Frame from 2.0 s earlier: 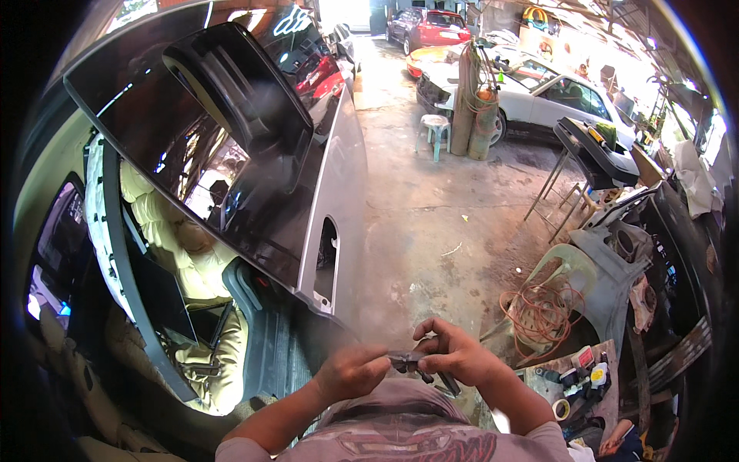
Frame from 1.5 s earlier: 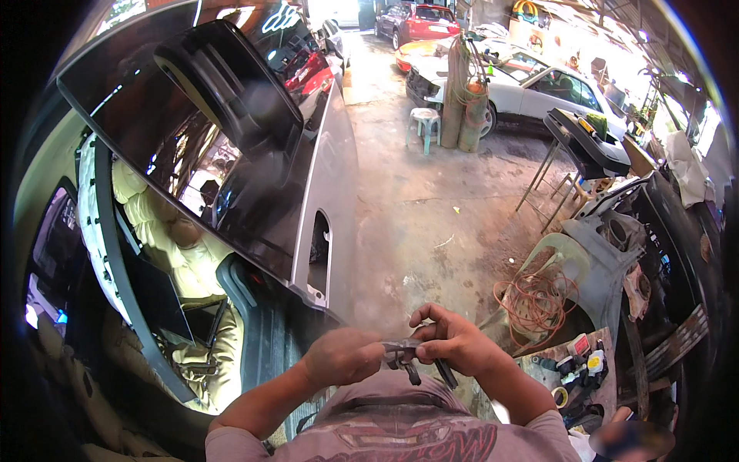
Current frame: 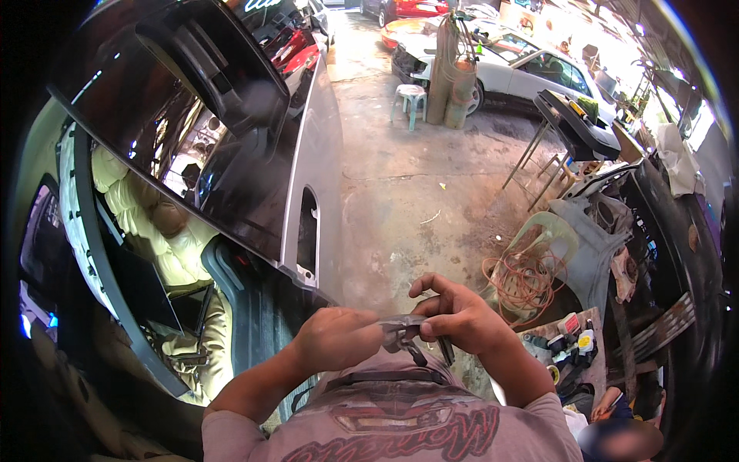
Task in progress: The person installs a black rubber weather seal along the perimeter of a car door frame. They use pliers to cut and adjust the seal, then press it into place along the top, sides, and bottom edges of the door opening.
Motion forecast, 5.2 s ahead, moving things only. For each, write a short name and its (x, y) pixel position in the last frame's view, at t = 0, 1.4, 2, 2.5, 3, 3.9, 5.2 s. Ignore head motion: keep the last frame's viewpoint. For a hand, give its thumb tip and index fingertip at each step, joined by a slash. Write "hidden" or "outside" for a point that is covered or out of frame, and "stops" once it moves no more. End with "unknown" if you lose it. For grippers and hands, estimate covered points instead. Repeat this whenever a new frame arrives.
black rubber weather seal: (406, 325) (391, 314) (396, 304) (394, 306) (396, 312) (389, 296) (379, 276)
small white scrap of tape: hidden (371, 315) (376, 304) (376, 304) (376, 311) hidden (431, 307)
left hand: (377, 337)/(376, 331) (363, 325)/(362, 315) (361, 311)/(355, 305) (367, 315)/(368, 301) (369, 319)/(368, 309) (395, 314)/(395, 284) (375, 306)/(369, 266)
right hand: (424, 329)/(412, 294) (409, 326)/(410, 287) (418, 319)/(423, 281) (412, 318)/(415, 281) (405, 326)/(411, 285) (396, 310)/(393, 263) (465, 309)/(448, 315)

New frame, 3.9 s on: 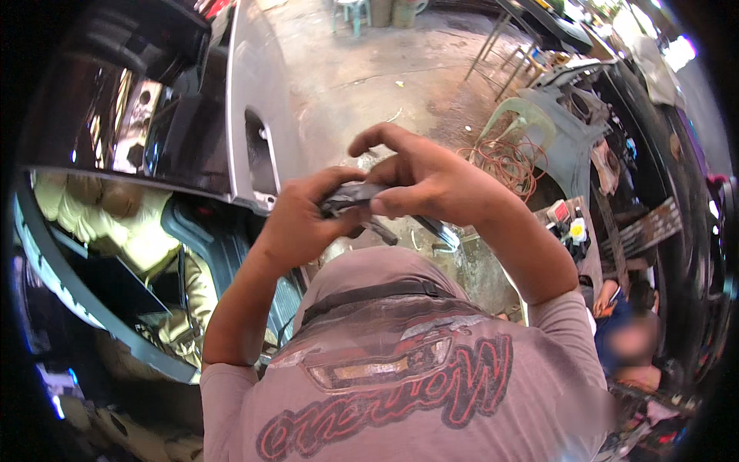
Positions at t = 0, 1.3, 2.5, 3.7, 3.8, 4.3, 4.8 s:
black rubber weather seal: (358, 195) (342, 174) (374, 198) (381, 202) (390, 207) (390, 179) (405, 195)
small white scrap of tape: hidden (413, 200) (393, 229) (395, 244) (403, 259) (369, 243) hidden
left hand: (370, 216)/(364, 180) (345, 212)/(328, 165) (384, 239)/(383, 227) (395, 256)/(393, 238) (403, 268)/(401, 242) (354, 255)/(360, 243) (333, 301)/(336, 301)
right hand: (369, 209)/(355, 155) (454, 198)/(434, 208) (412, 233)/(408, 236) (413, 227)/(390, 236) (419, 211)/(382, 224) (406, 190)/(394, 183) (412, 184)/(398, 186)

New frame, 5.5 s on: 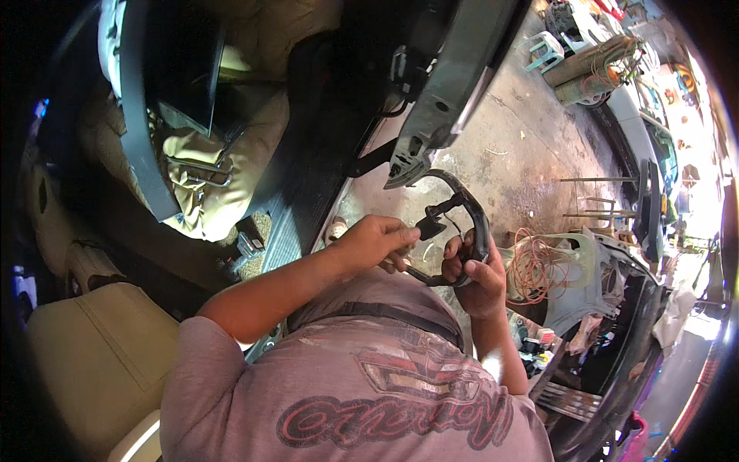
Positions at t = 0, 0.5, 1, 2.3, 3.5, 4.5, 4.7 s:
black rubber weather seal: (477, 229) (428, 210) (417, 201) (439, 238) (431, 185) (430, 203) (424, 207)
left hand: (412, 232)/(413, 244) (400, 195)/(407, 176) (406, 153)/(403, 133) (398, 146)/(390, 145) (428, 142)/(428, 133) (410, 177)/(406, 161) (414, 189)/(408, 176)
right hand: (472, 265)/(469, 238) (408, 241)/(413, 213) (432, 183)/(441, 170) (442, 224)/(443, 208) (442, 175)/(451, 160) (433, 193)/(443, 176) (428, 193)/(437, 181)

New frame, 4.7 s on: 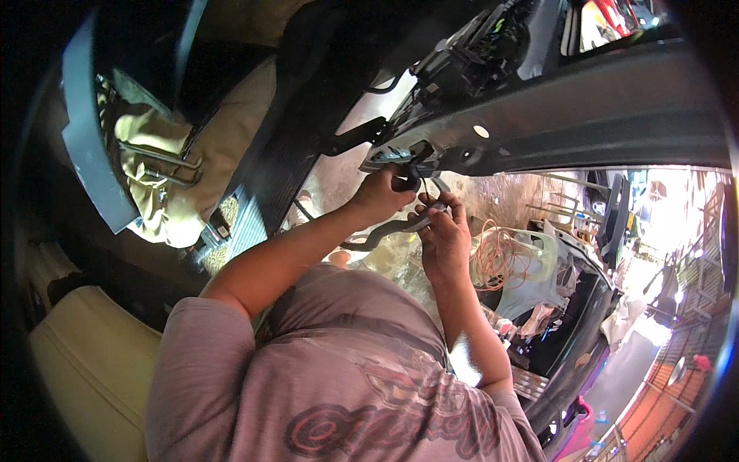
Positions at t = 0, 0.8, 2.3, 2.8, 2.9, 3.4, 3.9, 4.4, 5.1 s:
black rubber weather seal: (423, 218) (434, 239) (453, 253) (461, 247) (464, 240) (472, 216) (472, 212) (472, 210) (460, 189)
left hand: (412, 195)/(405, 177) (451, 155)/(436, 154) (362, 199)/(358, 196) (442, 231)/(440, 176) (447, 210)/(437, 172) (467, 156)/(464, 161) (464, 154)/(462, 165) (475, 150)/(468, 158) (480, 134)/(473, 139)
right hand: (434, 210)/(442, 194) (437, 229)/(442, 217) (463, 244)/(466, 226) (480, 228)/(484, 206) (481, 225)/(487, 201) (483, 204)/(502, 185) (482, 199)/(502, 181) (482, 198)/(500, 183) (459, 191)/(490, 180)

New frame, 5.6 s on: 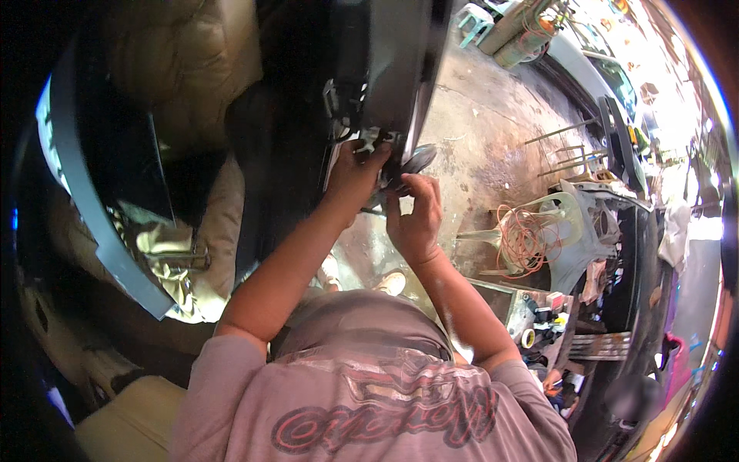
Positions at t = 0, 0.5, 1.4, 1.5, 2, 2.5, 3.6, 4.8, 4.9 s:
black rubber weather seal: (404, 176) (398, 170) (553, 135) (562, 117) hidden hidden hidden hidden hidden
left hand: (384, 146)/(372, 148) (384, 185)/(377, 169) (377, 257)/(365, 240) (385, 248)/(370, 233) (410, 208)/(380, 166) unknown
right hand: (394, 193)/(405, 174) (383, 195)/(409, 170) (586, 129)/(573, 104) (613, 103)/(591, 79) unknown

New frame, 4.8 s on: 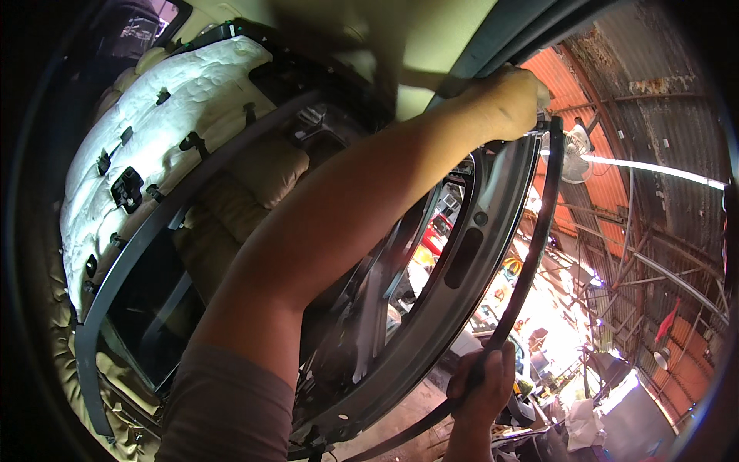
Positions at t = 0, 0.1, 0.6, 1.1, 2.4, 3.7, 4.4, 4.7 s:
black rubber weather seal: (508, 318) (508, 318) (494, 320) (468, 332) (422, 307) (434, 278) (486, 289) (495, 291)
left hand: (535, 107)/(544, 101) (535, 114)/(544, 112) (525, 135)/(532, 130) (533, 139)/(512, 130) (489, 131)/(473, 79) (516, 100)/(499, 85) (542, 190)/(534, 150) (534, 212)/(521, 173)
right hand: (500, 347)/(485, 349) (498, 350)/(483, 352) (477, 359)/(466, 357) (450, 352)/(448, 351) (423, 352)/(447, 322) (465, 277)/(500, 242) (505, 233)/(519, 222) (519, 239)/(513, 232)

